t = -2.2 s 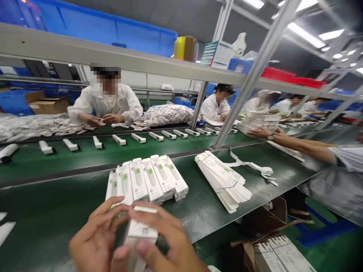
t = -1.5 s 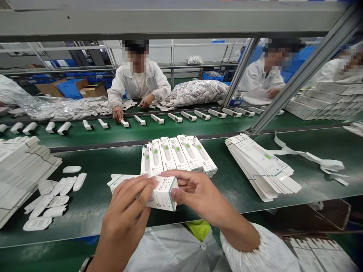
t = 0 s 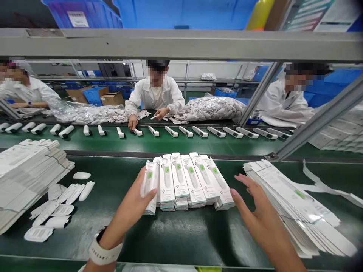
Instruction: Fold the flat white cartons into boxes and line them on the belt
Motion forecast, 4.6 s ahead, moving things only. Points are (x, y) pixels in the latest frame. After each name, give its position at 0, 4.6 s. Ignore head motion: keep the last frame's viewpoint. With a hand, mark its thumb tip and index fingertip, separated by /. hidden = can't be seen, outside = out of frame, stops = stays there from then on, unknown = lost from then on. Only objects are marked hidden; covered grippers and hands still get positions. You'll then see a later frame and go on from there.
white thermometer carton: (295, 196) outside
left hand: (154, 185)/(144, 167) outside
right hand: (230, 191)/(232, 178) (217, 271)/(201, 268)

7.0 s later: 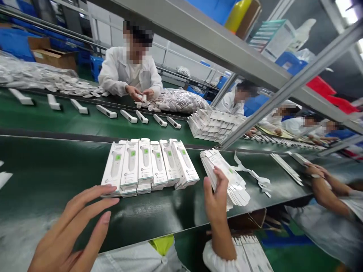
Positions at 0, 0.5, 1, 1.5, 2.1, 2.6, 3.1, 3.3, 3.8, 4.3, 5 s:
white thermometer carton: (226, 172) (266, 154) (172, 238) (155, 221) (171, 243) (210, 267) outside outside (149, 240) (137, 230) (127, 226)
left hand: (105, 212)/(117, 202) (137, 233)/(151, 229) outside/(150, 222) (130, 244)/(139, 225) (159, 244)/(161, 201) unknown
right hand: (206, 174)/(213, 168) (232, 169)/(251, 156) outside/(143, 192) (150, 210)/(155, 190) (168, 240)/(158, 207) (176, 240)/(185, 226) (194, 268)/(169, 218) outside/(169, 238) (145, 255)/(137, 219) (160, 213)/(151, 205) (140, 228)/(130, 196)

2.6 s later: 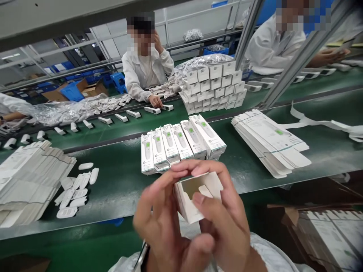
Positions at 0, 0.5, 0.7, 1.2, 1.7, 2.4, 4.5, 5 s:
white thermometer carton: (197, 198) (192, 209) (188, 213) (161, 190) (157, 187) (150, 184) (190, 134) (190, 134)
white thermometer carton: (273, 136) (273, 136) (273, 136) (273, 136) (273, 136) (273, 136) hidden (211, 172)
right hand: (189, 192)/(188, 178) (204, 209)/(178, 176) (205, 219)/(180, 189) (169, 203)/(159, 181) (179, 177)/(174, 173) (163, 187)/(155, 169) unknown

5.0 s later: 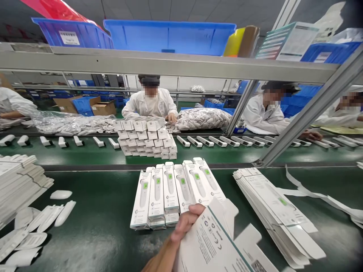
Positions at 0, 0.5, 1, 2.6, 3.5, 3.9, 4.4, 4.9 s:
white thermometer carton: (218, 246) (185, 245) outside outside (156, 261) (156, 266) (141, 266) outside
left hand: outside/(187, 227) outside/(172, 242) outside/(162, 232) outside/(162, 270) (159, 260)/(152, 228) unknown

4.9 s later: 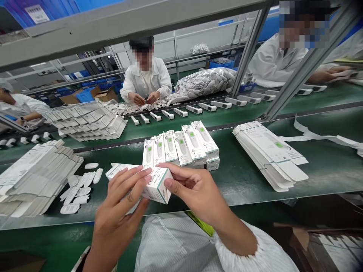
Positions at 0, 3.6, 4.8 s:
white thermometer carton: (142, 181) (176, 143) (176, 143)
white thermometer carton: (272, 147) (185, 179) (187, 187)
right hand: (163, 181)/(157, 160) (184, 183)/(191, 160) (186, 183)/(191, 153)

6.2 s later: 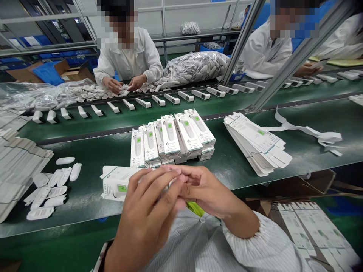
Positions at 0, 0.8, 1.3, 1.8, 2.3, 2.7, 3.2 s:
white thermometer carton: (139, 184) (143, 182) (140, 174) (133, 171) (119, 145) (154, 136) (156, 135)
left hand: (177, 198)/(183, 177) (154, 193)/(161, 183) (151, 193)/(156, 183) (143, 187)/(142, 175) (125, 168)/(136, 150) (140, 156)/(164, 150) (138, 167)/(146, 149)
right hand: (173, 186)/(163, 162) (161, 190)/(152, 164) (152, 184)/(146, 160) (148, 172)/(140, 158) (187, 165)/(175, 154) (273, 139)/(267, 138) (261, 122)/(268, 119)

